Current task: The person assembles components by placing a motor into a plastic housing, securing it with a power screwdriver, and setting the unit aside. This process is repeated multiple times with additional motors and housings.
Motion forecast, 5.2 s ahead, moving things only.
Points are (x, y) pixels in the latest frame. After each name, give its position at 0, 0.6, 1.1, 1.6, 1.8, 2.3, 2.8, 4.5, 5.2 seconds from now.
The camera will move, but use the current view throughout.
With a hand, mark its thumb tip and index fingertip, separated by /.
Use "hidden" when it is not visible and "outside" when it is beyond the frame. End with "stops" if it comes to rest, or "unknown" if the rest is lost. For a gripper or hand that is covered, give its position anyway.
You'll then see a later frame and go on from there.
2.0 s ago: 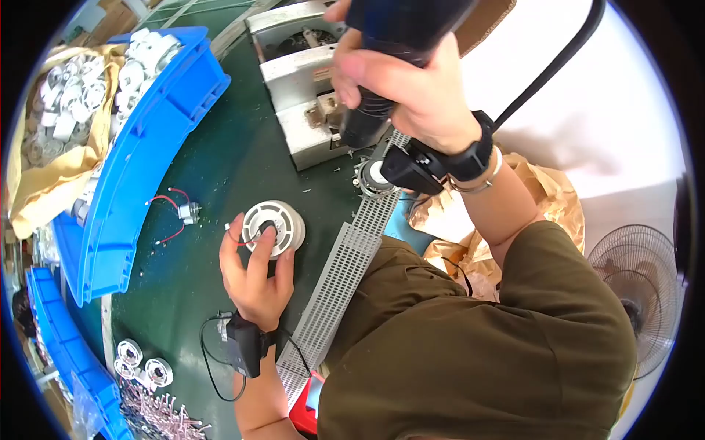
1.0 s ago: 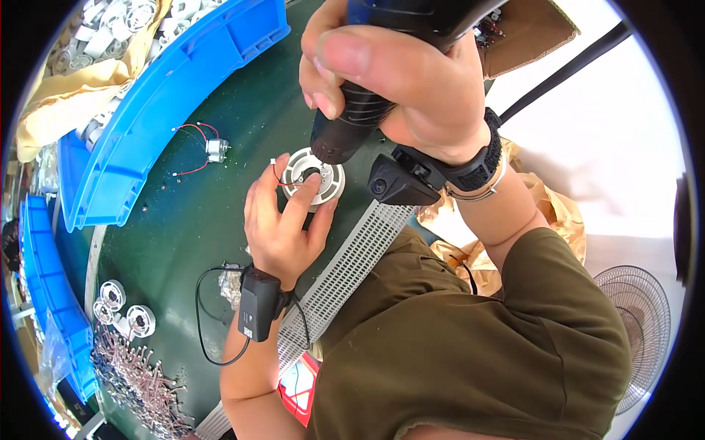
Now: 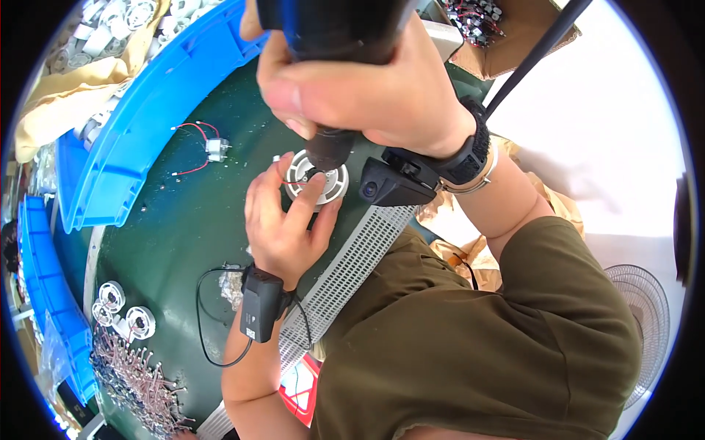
black power screwdriver: (336, 38) outside outside outside stops
white round housing with motor fitted: (316, 177) (129, 267) (114, 286) stops
small motor with red and black wires: (217, 148) (217, 148) (208, 151) (208, 165) (191, 157) (237, 153) (334, 144) (267, 195) hidden
small motor with red and black wires: (214, 153) (214, 153) (206, 153) (198, 154) (206, 153) (226, 149) (247, 147) stops
small motor with red and black wires: (221, 145) (221, 145) (218, 149) (214, 153) (220, 150) (236, 143) (253, 136) stops
left hand: (327, 201)/(316, 177) (141, 266)/(125, 265) (222, 138)/(206, 145) (171, 132)/(190, 139) (175, 137)/(193, 142) (91, 156)/(88, 149) (132, 94)/(128, 97) (139, 100)/(126, 106) (137, 102)/(123, 115)
right hand: (269, 109)/(272, 79) outside (241, 4)/outside (208, 168)/(203, 139) (200, 169)/(192, 150) (243, 169)/(229, 156) (324, 162)/(314, 152) (265, 224)/(232, 188) unknown

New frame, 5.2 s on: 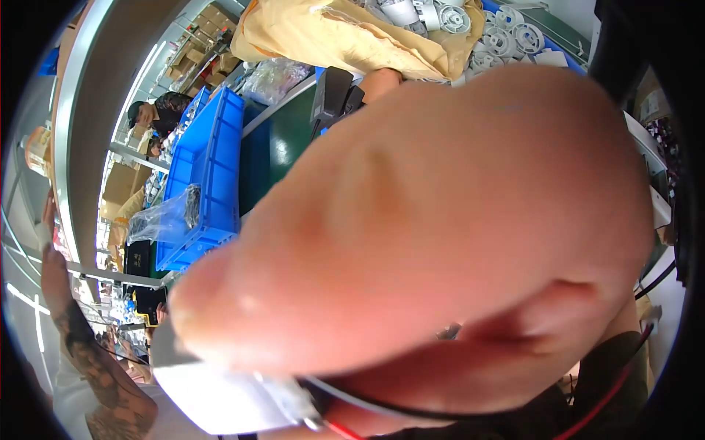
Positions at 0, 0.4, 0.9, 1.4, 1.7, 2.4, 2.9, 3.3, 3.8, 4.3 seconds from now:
white round plastic housing: hidden hidden hidden hidden (379, 79) (567, 267) (567, 264) (557, 264) (558, 264) (564, 269)
small motor with red and black wires: (226, 390) (193, 425) (183, 408) (409, 375) (527, 327) (595, 271) (590, 270) (579, 252) (568, 262) hidden
left hand: (425, 94)/(398, 92) (422, 93)/(396, 93) (422, 96)/(397, 94) (414, 92)/(393, 91) (400, 88)/(364, 70) (564, 286)/(575, 246) (569, 282)/(572, 239) (557, 285)/(556, 233) (556, 281)/(560, 239) (563, 286)/(570, 243)
right hand: (330, 365)/(261, 293) (395, 385)/(338, 359) (366, 363)/(310, 351) (443, 384)/(417, 378) (528, 348)/(531, 327) (588, 291)/(604, 263) (583, 290)/(596, 265) (578, 268)/(583, 241) (566, 275)/(568, 258) (577, 276)/(574, 268)

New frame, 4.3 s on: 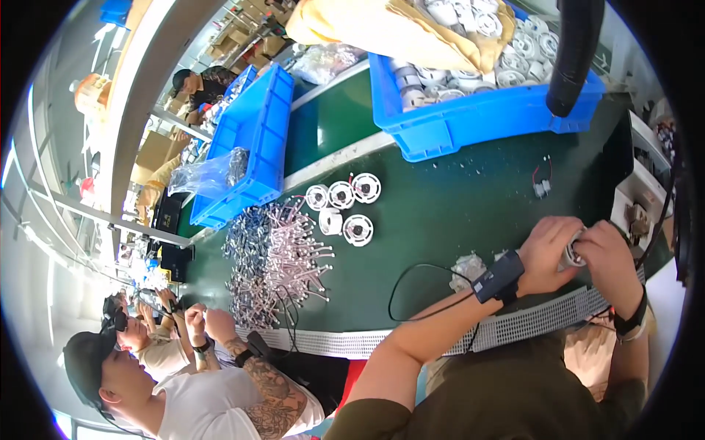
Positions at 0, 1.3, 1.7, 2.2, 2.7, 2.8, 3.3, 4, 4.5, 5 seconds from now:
black power screwdriver: (577, 46) (577, 46) (577, 46) (577, 46) (577, 46) (577, 46) (577, 46) (577, 46) (577, 46) (615, 55)
white round plastic housing: (575, 249) (582, 246) (582, 248) (584, 247) (588, 245) (576, 251) (578, 244) (593, 247) (576, 245) (575, 244)
left hand: (574, 267)/(580, 223) (576, 283)/(586, 233) (575, 283)/(586, 236) (577, 280)/(588, 236) (579, 272)/(588, 232) (577, 272)/(585, 231) (575, 271)/(583, 233) (581, 278)/(590, 239) (571, 275)/(579, 239) (569, 269)/(579, 240)
right hand: (586, 257)/(583, 247) (610, 208)/(606, 188) (604, 197)/(600, 175) (602, 204)/(604, 158) (535, 322)/(541, 279) (518, 318)/(497, 288) (523, 203)/(515, 127) (541, 82)/(529, 70) (605, 84)/(613, 60) (579, 55)/(563, 26)

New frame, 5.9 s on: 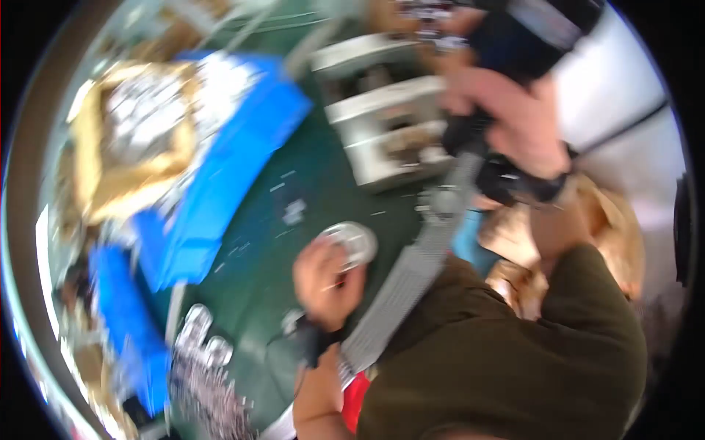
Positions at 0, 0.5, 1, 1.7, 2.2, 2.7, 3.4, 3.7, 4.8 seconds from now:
black power screwdriver: (512, 60) (465, 71) (457, 80) (406, 140) (329, 154) (330, 149) (357, 130) (355, 128) (379, 149)
white round plastic housing: (345, 246) (342, 242) (345, 239) (348, 235) (355, 236) (357, 235) (360, 235) (359, 235) (378, 226)
small motor with red and black wires: hidden (340, 244) (343, 240) (347, 235) (353, 236) (356, 235) (359, 235) (358, 235) (376, 229)
right hand: (469, 82)/(459, 55) (419, 90)/(419, 34) (411, 100)/(411, 47) (345, 129)/(331, 58) (268, 200)/(252, 137) (259, 208)/(249, 143) (276, 207)/(257, 139) (265, 209)/(255, 138) (317, 228)/(289, 183)

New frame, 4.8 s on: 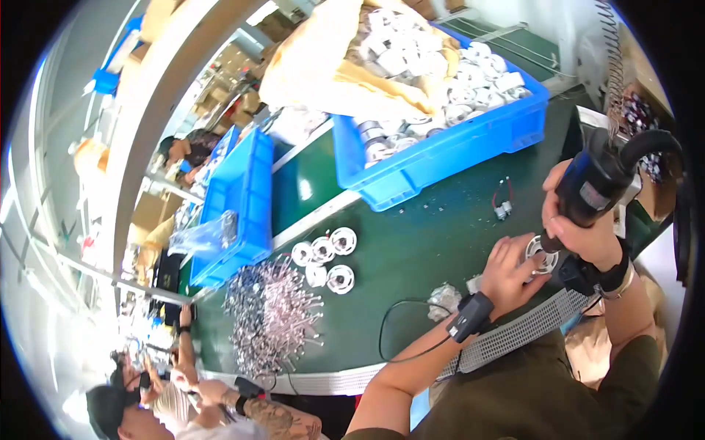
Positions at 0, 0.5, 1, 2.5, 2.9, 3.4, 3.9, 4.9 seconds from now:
black power screwdriver: (586, 192) (628, 198) (600, 156) (509, 63) stops
white round plastic housing: (542, 254) (374, 230) (342, 226) stops
white round plastic housing: hidden hidden hidden hidden hidden hidden (414, 54) (527, 241)
small motor with red and black wires: (541, 255) (371, 232) (342, 226) stops
small motor with red and black wires: (500, 212) (500, 212) (500, 212) (530, 259) (524, 251) (518, 254) (521, 246) (553, 216)
left hand: (540, 274)/(538, 254) (383, 239)/(364, 225) (488, 221)/(474, 202) (438, 69)/(429, 55) (430, 70)/(432, 68) (442, 56)/(439, 42) (413, 57)/(411, 43) (526, 261)/(514, 224)
right hand: (549, 219)/(548, 176) (636, 190)/(605, 125) (570, 171)/(563, 127) (527, 272)/(522, 258) (517, 260)/(513, 243) (521, 261)/(520, 244) (516, 256)/(513, 238) (565, 226)/(562, 206)

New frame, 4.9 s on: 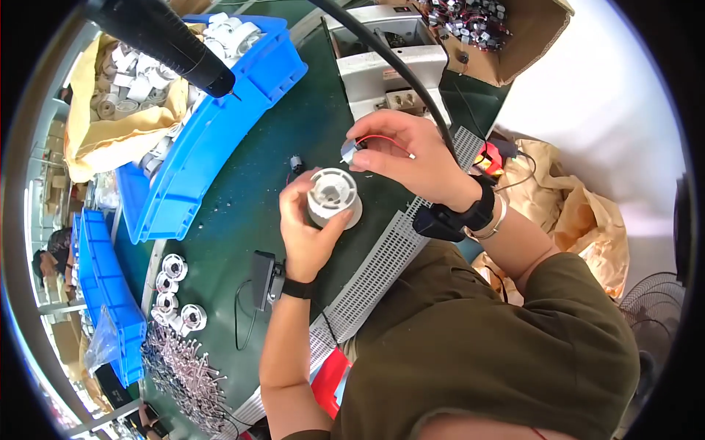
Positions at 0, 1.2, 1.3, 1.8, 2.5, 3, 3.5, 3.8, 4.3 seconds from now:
black power screwdriver: (154, 33) (150, 51) (185, 49) (458, 32) (452, 41) (440, 85) (317, 115) (316, 115) (300, 103)
white round plastic housing: (332, 192) (352, 190) (345, 194) (334, 204) (328, 207) (333, 202) stops
small motor with red and black wires: (350, 151) (363, 185) (356, 187) (341, 198) (321, 212) (331, 203) (343, 195) stops
left hand: (344, 213)/(306, 184) (363, 213)/(350, 194) (362, 214)/(349, 196) (341, 223)/(332, 204) (332, 226)/(326, 206) (346, 219)/(332, 202) (351, 216)/(335, 200) stops
right hand: (360, 158)/(348, 137) (109, 80)/(117, 50) (143, 61)/(144, 35) (432, 24)/outside (411, 43)/outside (393, 48)/outside (240, 126)/(236, 70) (245, 131)/(242, 80) (254, 159)/(239, 109)

